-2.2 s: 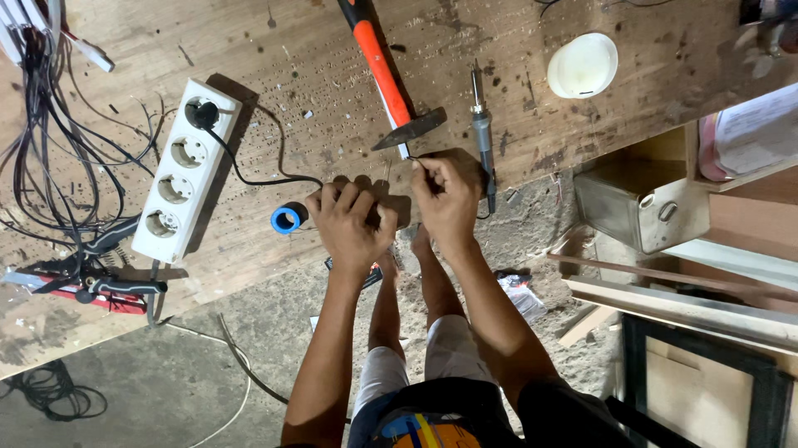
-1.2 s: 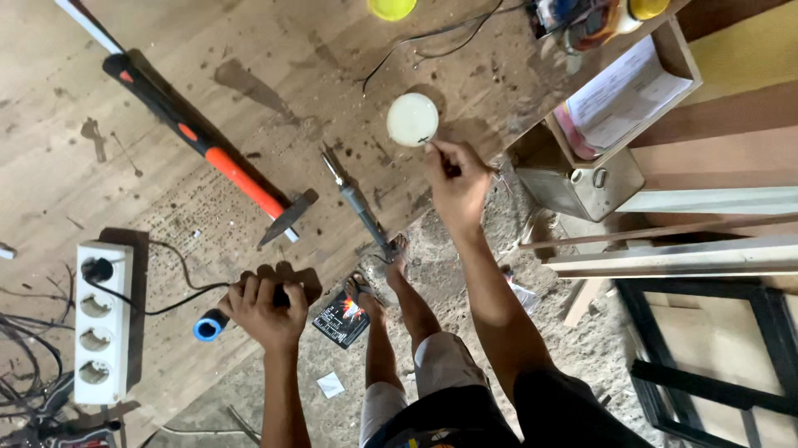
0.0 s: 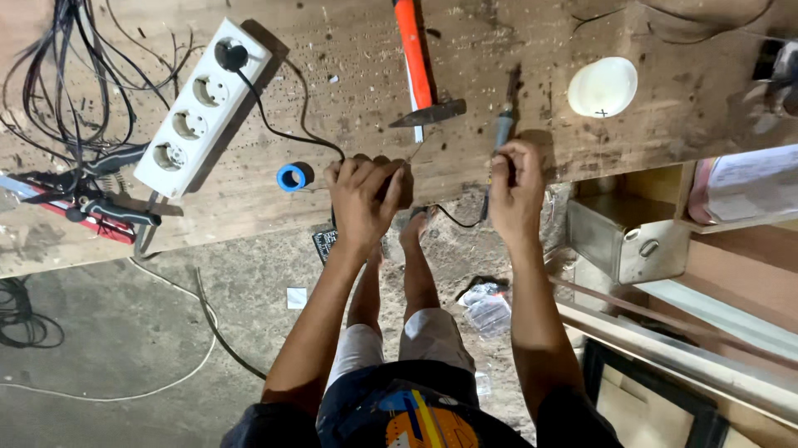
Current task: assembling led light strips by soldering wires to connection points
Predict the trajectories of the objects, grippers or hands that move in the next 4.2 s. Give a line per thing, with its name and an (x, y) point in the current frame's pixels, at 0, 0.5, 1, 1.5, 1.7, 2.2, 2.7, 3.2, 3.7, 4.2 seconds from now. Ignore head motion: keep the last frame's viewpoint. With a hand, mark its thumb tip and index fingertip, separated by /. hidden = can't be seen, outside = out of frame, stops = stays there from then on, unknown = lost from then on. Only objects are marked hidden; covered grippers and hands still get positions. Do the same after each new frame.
grey soldering iron: (503, 134) (540, 176) (498, 178) (485, 179) (481, 180) stops
right hand: (502, 157)/(503, 147) (569, 212)/(573, 167) (493, 177)/(504, 170) (472, 172)/(484, 170) (469, 173)/(479, 173) stops

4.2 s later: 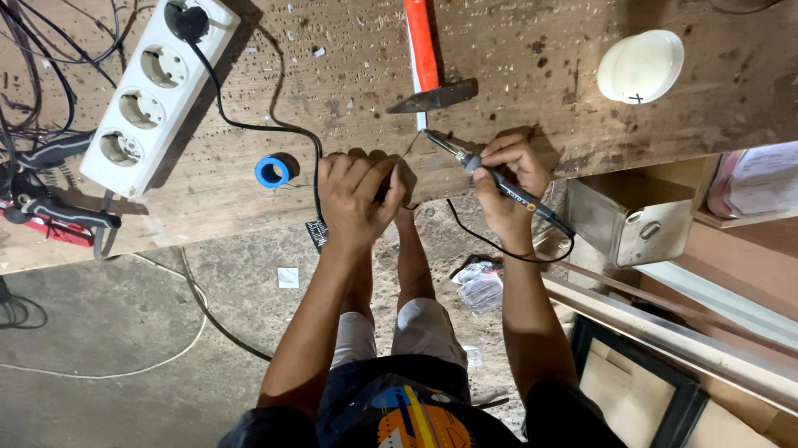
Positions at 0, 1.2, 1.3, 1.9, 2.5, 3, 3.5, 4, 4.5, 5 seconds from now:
grey soldering iron: (489, 173) (489, 175) (488, 175) (491, 175) (496, 179) (464, 204) stops
right hand: (475, 164)/(486, 164) (475, 167)/(485, 166) (476, 166)/(486, 167) (476, 167)/(488, 168) (483, 170)/(492, 169) (453, 213)/(466, 199) (454, 203)/(466, 193) stops

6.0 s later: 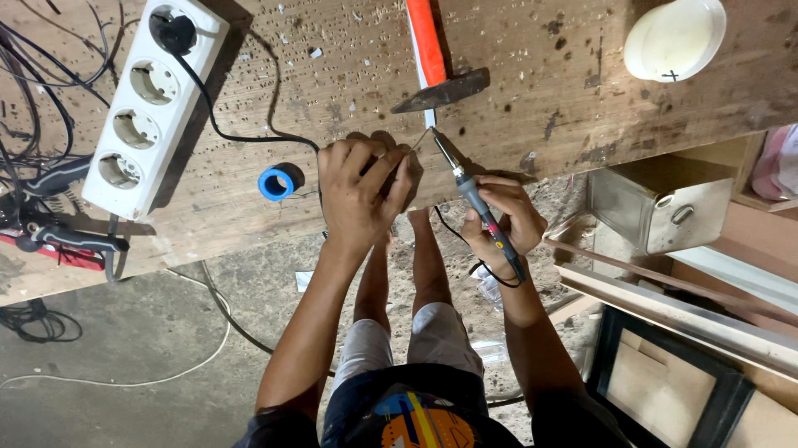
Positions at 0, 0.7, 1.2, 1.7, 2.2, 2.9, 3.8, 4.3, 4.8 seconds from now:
grey soldering iron: (478, 203) (479, 204) (478, 204) (502, 196) (490, 201) stops
right hand: (470, 204)/(481, 193) (471, 206)/(483, 194) (469, 206)/(481, 193) (498, 204)/(504, 188) (482, 202)/(492, 189) stops

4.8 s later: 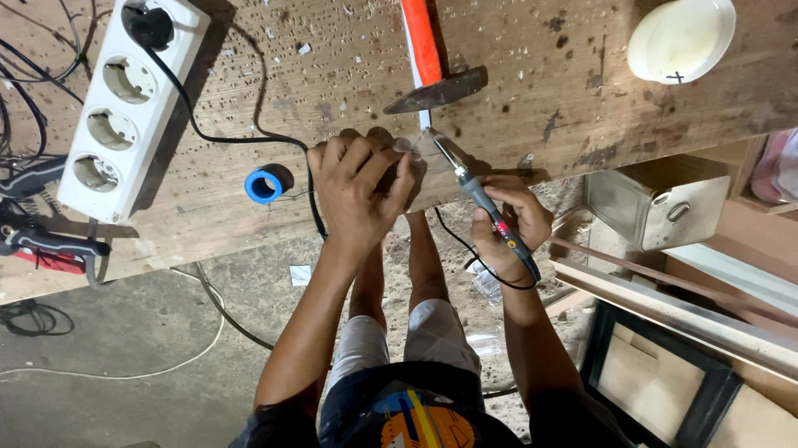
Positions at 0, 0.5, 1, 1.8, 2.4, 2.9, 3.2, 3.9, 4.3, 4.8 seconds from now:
left hand: (405, 156)/(403, 160) (409, 155)/(404, 160) (405, 155)/(406, 153) (409, 151)/(407, 155) (407, 150)/(405, 154) (410, 149)/(406, 153) (409, 147)/(409, 149) stops

